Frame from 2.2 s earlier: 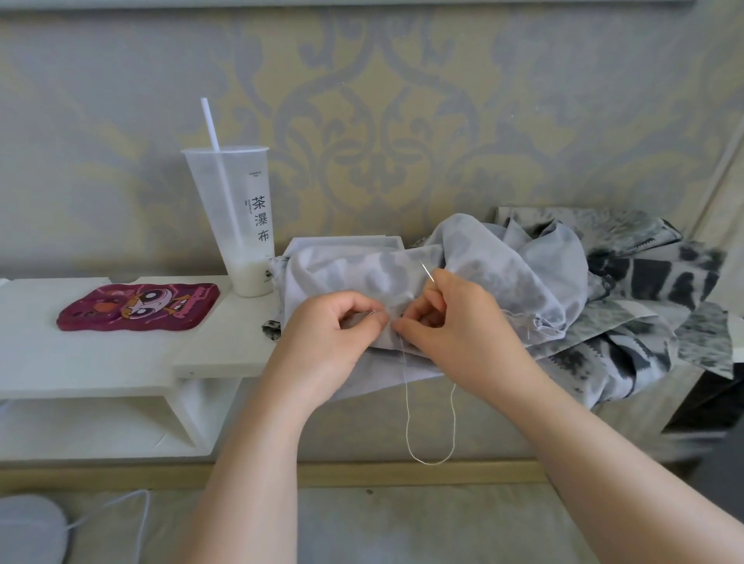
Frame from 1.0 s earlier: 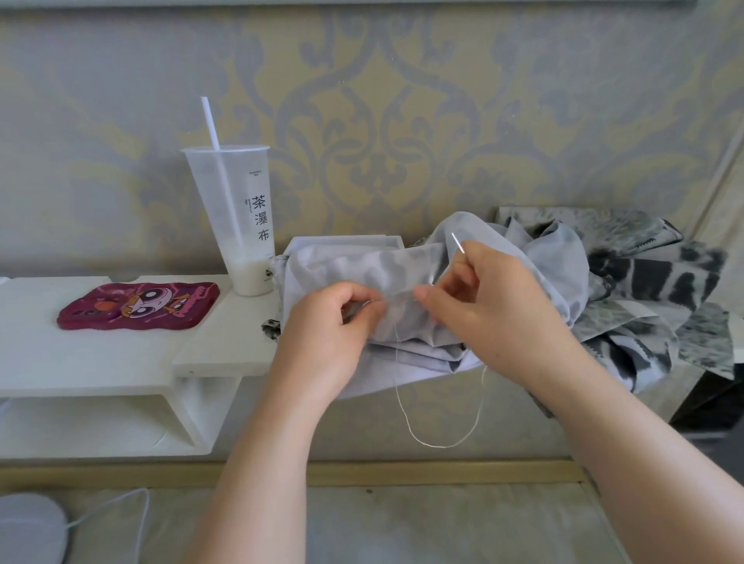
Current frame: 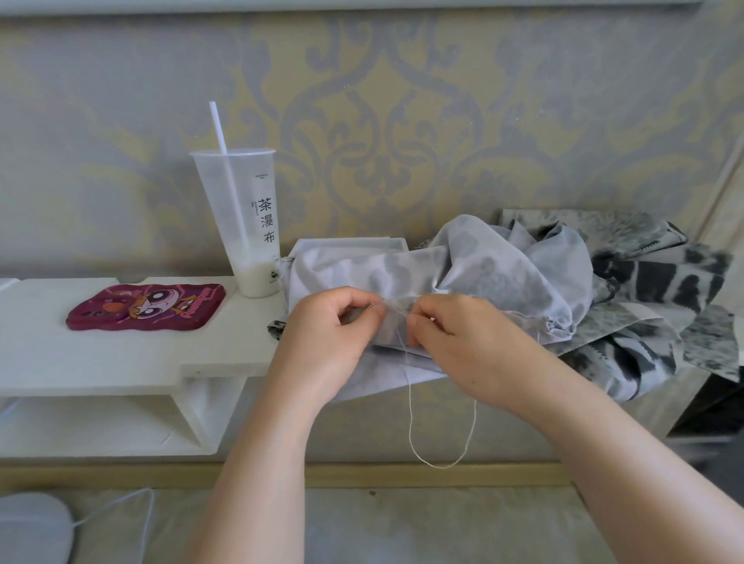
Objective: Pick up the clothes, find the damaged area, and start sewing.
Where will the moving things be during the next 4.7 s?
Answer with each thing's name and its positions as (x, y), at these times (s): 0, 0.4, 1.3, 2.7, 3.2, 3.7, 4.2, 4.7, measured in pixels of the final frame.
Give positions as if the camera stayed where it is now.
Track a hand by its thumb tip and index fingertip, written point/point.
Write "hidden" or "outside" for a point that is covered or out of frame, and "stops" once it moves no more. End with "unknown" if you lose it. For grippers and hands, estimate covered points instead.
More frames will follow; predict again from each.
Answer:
grey patterned garment: (500, 294) (500, 294) (506, 289) (482, 308) (484, 307) (476, 310) (492, 304) (505, 295)
sewing needle with white thread: (405, 309) (398, 317) (390, 309) (454, 166) (464, 162) (442, 194) (460, 280) (416, 314)
left hand: (382, 301)/(392, 305) (381, 302)/(390, 304) (373, 286)/(383, 286) (382, 287)/(393, 291) (385, 296)/(399, 300) (381, 291)/(394, 298) (408, 318)/(416, 321) (398, 324)/(406, 325)
right hand: (414, 312)/(433, 342) (414, 316)/(430, 345) (396, 320)/(392, 322) (427, 179)/(425, 202) (460, 159)/(455, 167) (443, 197)/(444, 219) (454, 274)/(458, 283) (429, 309)/(416, 312)

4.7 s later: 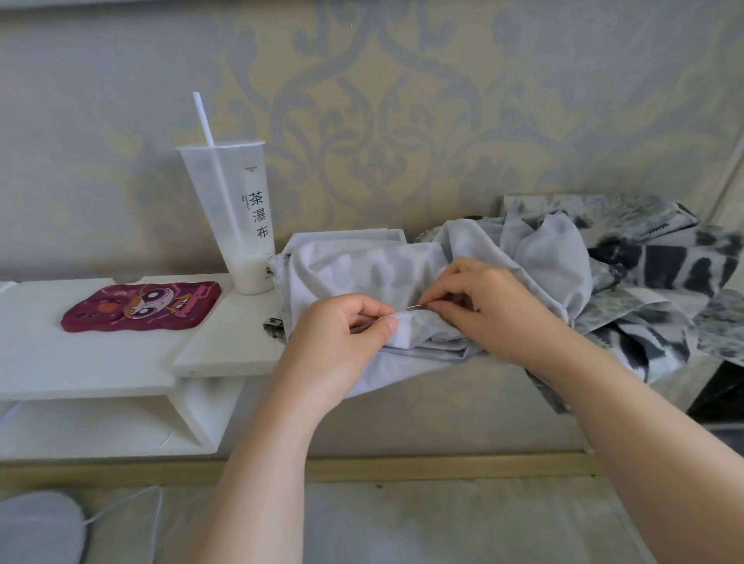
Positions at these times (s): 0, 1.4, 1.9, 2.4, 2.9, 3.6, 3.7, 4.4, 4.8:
sewing needle with white thread: (414, 307) (401, 309) (399, 306) (386, 302) (390, 296) (410, 280) (406, 285) (432, 286) (440, 226)
left hand: (395, 318)/(403, 319) (390, 318)/(400, 319) (390, 315)/(397, 314) (389, 305)/(396, 306) (393, 300)/(400, 301) (384, 292)/(389, 293) (384, 292)/(389, 293) (377, 293)/(382, 295) (374, 296)/(381, 299)
right hand: (427, 302)/(415, 305) (420, 307)/(400, 316) (424, 306)/(400, 315) (396, 305)/(377, 295) (394, 289)/(399, 298) (381, 315)/(403, 323) (381, 319)/(401, 328) (387, 320)/(404, 321) (397, 266)/(416, 288)

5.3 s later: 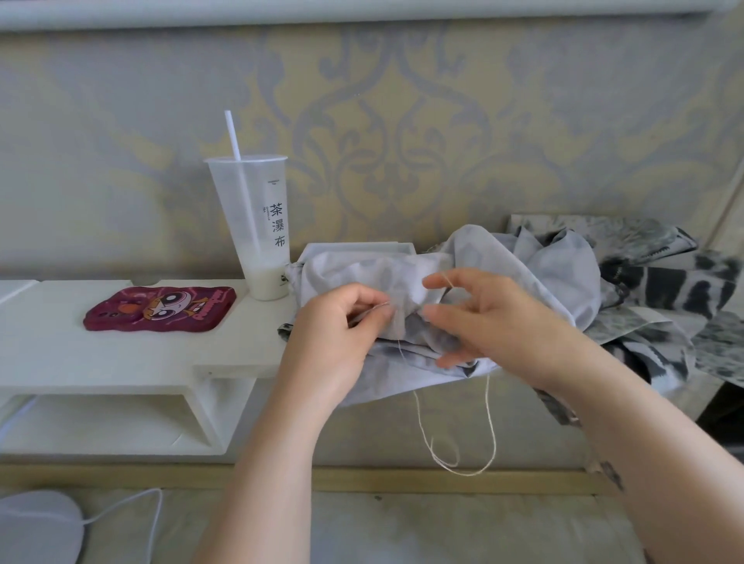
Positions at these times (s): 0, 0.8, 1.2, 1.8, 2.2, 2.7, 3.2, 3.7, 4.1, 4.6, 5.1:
grey patterned garment: (511, 302) (512, 305) (511, 300) (510, 300) (511, 299) (519, 298) (493, 326) (495, 322) (493, 318) (534, 305) (520, 297)
sewing needle with white thread: (446, 280) (465, 273) (412, 319) (412, 326) (411, 314) (404, 257) (398, 290) (420, 222) (480, 189) (409, 247) (455, 289)
left hand: (391, 305)/(396, 304) (393, 316)/(395, 320) (391, 315)/(396, 322) (393, 314)/(399, 323) (396, 305)/(402, 317) (400, 301)/(404, 317) (407, 303)/(409, 317) (397, 301)/(399, 316) (396, 299)/(399, 318) (396, 299)/(399, 315) (406, 321)/(413, 325)
right hand: (420, 305)/(417, 295) (476, 257)/(450, 270) (427, 325)/(423, 342) (433, 330)/(428, 352) (414, 317)/(416, 320) (407, 318)/(417, 304) (391, 283)/(403, 304) (427, 237)/(432, 258) (477, 181)/(482, 195) (424, 255)/(424, 267) (445, 288)/(448, 298)

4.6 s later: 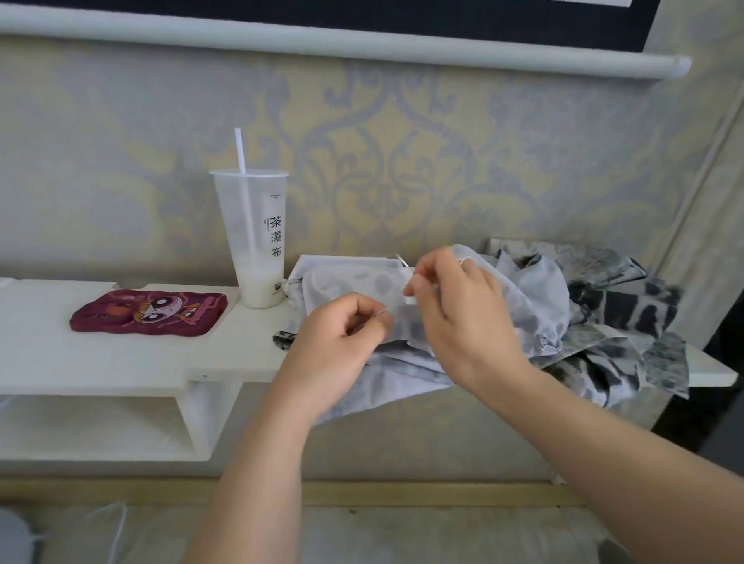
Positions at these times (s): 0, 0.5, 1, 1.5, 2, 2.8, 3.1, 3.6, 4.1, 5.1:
grey patterned garment: (511, 320) (499, 313) (485, 321) stops
sewing needle with white thread: (405, 264) (442, 303) (408, 324) (405, 323) (399, 322) (463, 217) (412, 289) (419, 282) (443, 277) (421, 290)
left hand: (390, 310)/(392, 324) (398, 331)/(403, 334) (391, 329)/(395, 334) (390, 327)/(396, 333) (393, 326)/(399, 330) (380, 316)/(383, 325) (382, 316)/(386, 327) (383, 316)/(385, 323) (369, 316)/(374, 329) (374, 310)/(379, 315)
right hand: (418, 272)/(417, 282) (433, 302)/(436, 311) (420, 326)/(414, 333) (423, 324)/(410, 331) (417, 321)/(405, 329) (455, 211)/(463, 223) (407, 295)/(412, 312) (409, 284)/(413, 304) (400, 311)/(386, 332) (388, 319)/(398, 307)

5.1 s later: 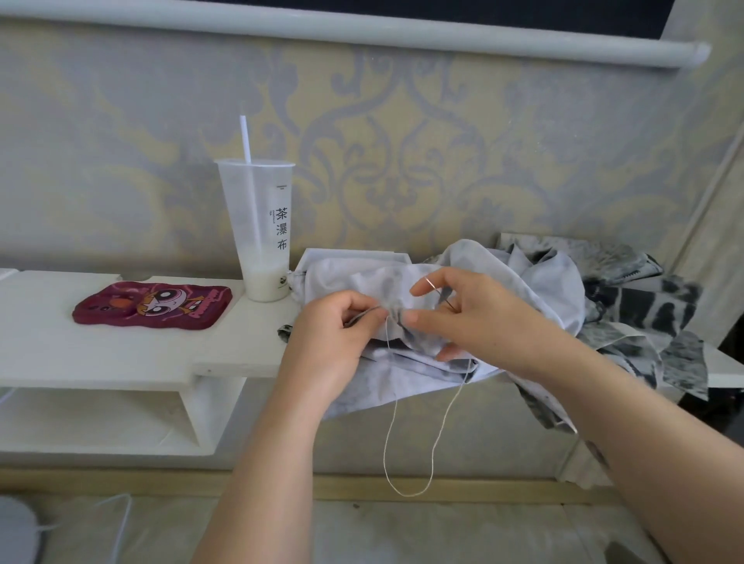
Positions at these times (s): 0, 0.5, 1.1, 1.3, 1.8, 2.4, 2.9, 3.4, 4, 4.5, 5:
sewing needle with white thread: (432, 285) (445, 307) (388, 319) (389, 325) (390, 329) (387, 326) (377, 321) (390, 291) (412, 233) (437, 227) (425, 285)
left hand: (383, 304)/(388, 310) (384, 319)/(389, 323) (378, 316)/(382, 319) (376, 317)/(381, 320) (376, 317)/(381, 318) (372, 305)/(379, 306) (375, 299)/(380, 301) (392, 306)/(400, 313) (382, 305)/(390, 314) (383, 305)/(391, 313) (397, 334)/(404, 341)
right hand: (399, 314)/(408, 302) (440, 304)/(443, 310) (396, 312)/(400, 323) (399, 323)/(404, 336) (406, 330)/(409, 340) (390, 320)/(395, 326) (381, 333)/(379, 328) (388, 287)/(391, 303) (424, 240)/(431, 260) (445, 211)/(437, 230) (434, 294)/(434, 302)

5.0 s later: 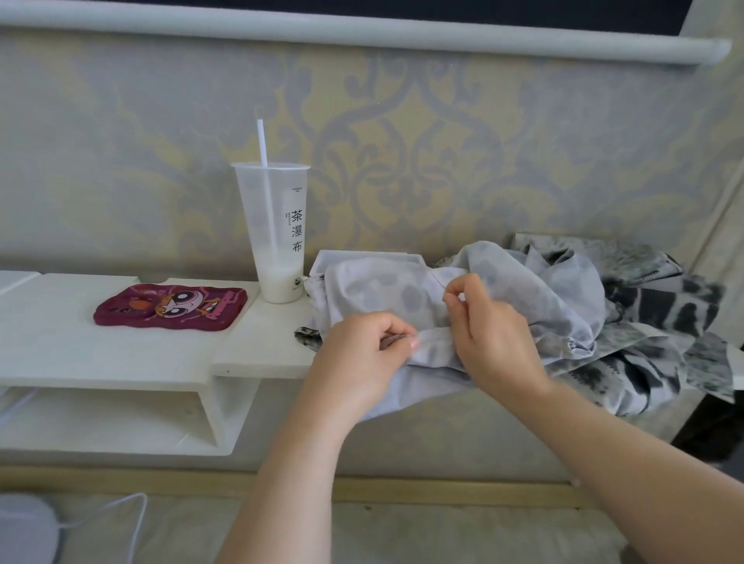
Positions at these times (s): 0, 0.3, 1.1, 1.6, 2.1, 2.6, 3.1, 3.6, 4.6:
sewing needle with white thread: (442, 286) (445, 309) (421, 327) (417, 325) (396, 317) (454, 209) (422, 293) (418, 303) (436, 367)
left hand: (414, 335)/(422, 342) (410, 335)/(414, 337) (406, 331)/(410, 333) (405, 330)/(411, 331) (405, 310)/(407, 313) (395, 312)/(402, 318) (403, 309)/(405, 307) (399, 313)/(405, 316) (389, 307)/(393, 311)
right hand: (450, 295)/(451, 303) (446, 311)/(448, 322) (434, 324)/(423, 331) (434, 324)/(421, 328) (399, 326)/(395, 321) (451, 213)/(471, 226) (400, 321)/(411, 332) (391, 329)/(413, 334) (419, 394)/(428, 399)

